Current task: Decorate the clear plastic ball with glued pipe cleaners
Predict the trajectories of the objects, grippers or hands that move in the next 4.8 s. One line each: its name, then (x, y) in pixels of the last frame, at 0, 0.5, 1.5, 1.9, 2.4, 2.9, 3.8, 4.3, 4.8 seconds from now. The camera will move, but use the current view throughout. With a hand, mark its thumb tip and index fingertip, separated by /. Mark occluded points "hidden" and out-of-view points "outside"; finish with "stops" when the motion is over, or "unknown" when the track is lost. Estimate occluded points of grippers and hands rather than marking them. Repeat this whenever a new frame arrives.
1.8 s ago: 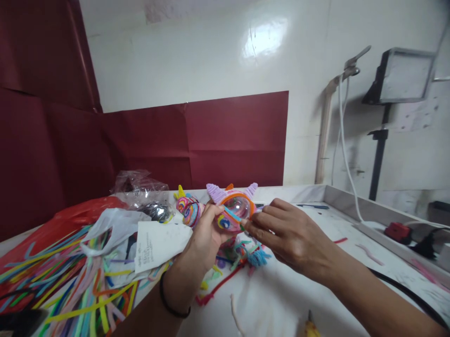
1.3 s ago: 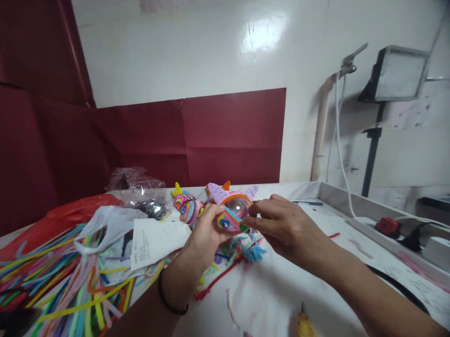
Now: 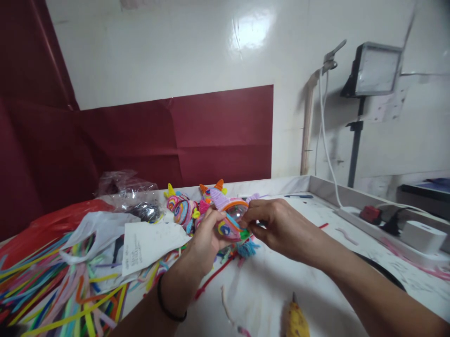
right hand: (254, 226)/(243, 234) (255, 223)/(245, 228) (255, 225)/(255, 231) (254, 228)/(251, 234) (255, 225)/(255, 227) (252, 225)/(258, 229) stops

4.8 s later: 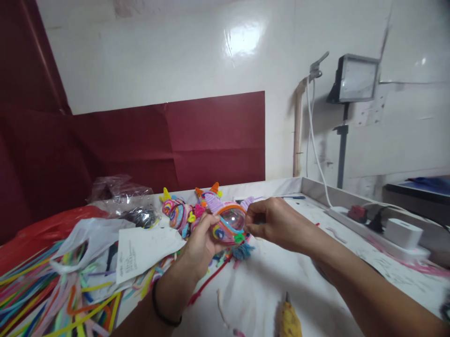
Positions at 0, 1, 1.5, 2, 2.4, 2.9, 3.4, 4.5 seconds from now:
light blue pipe cleaner: (233, 230) (234, 231) (235, 232) (236, 233) (236, 233) (237, 235) (238, 236) (240, 237)
left hand: (221, 217)/(224, 211) (220, 217)/(223, 211) (220, 218)/(231, 214) (220, 218)/(231, 214) (220, 219)/(231, 215) (220, 218)/(232, 215) (221, 219)/(231, 215) (223, 221)/(234, 218)
right hand: (252, 228)/(252, 233) (252, 228)/(253, 233) (254, 230)/(248, 234) (253, 227)/(254, 229) (255, 229)/(250, 233) (259, 227)/(248, 230) (256, 222)/(250, 221) (254, 224)/(251, 219)

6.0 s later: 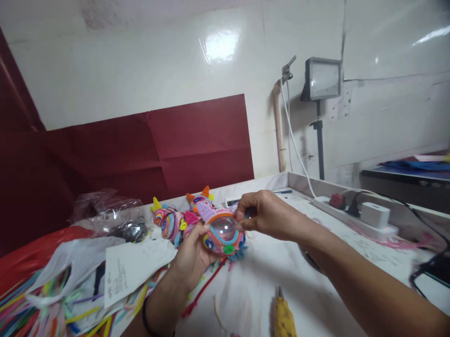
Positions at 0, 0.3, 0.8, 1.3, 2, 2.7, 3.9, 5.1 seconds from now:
left hand: (212, 225)/(218, 216) (211, 224)/(219, 217) (211, 225)/(218, 217) (212, 224)/(218, 218) (211, 225)/(220, 219) (212, 224)/(219, 220) (228, 234)/(206, 214) (231, 233)/(201, 212)
right hand: (240, 228)/(241, 226) (240, 228)/(239, 226) (241, 223)/(237, 229) (243, 224)/(234, 223) (241, 226)/(235, 225) (241, 227)/(235, 225) (241, 226)/(233, 225) (237, 226)/(228, 225)

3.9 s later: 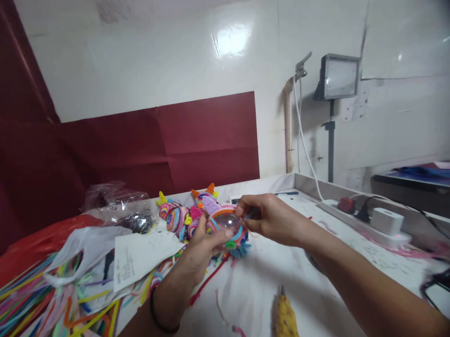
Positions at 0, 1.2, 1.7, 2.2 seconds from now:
clear plastic ball decorated with pipe cleaners and purple ears: (226, 227) (222, 224) (222, 226) (213, 220)
light blue pipe cleaner: (237, 236) (234, 230) (235, 228) (228, 216)
left hand: (233, 230)/(211, 209) (236, 229)/(207, 208) (234, 229)/(206, 209) (221, 222)/(201, 207)
right hand: (247, 223)/(239, 222) (242, 223)/(234, 221) (243, 224)/(235, 222) (248, 200)/(250, 203)

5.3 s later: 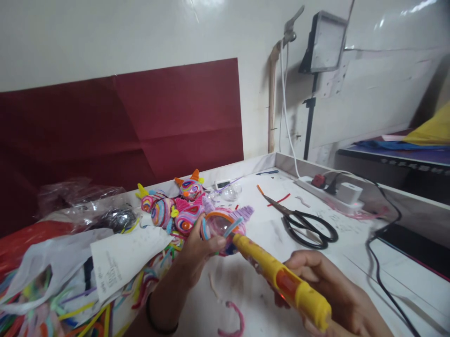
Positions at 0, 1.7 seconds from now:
yellow hot glue gun: (283, 280) (288, 288)
right hand: (310, 318)/(286, 274) (323, 324)/(294, 272)

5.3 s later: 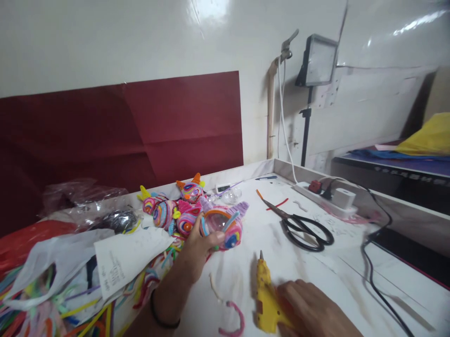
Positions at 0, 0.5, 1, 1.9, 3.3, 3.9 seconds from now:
light blue pipe cleaner: (229, 223) (239, 231) (238, 237) (237, 235) (227, 234) (223, 235)

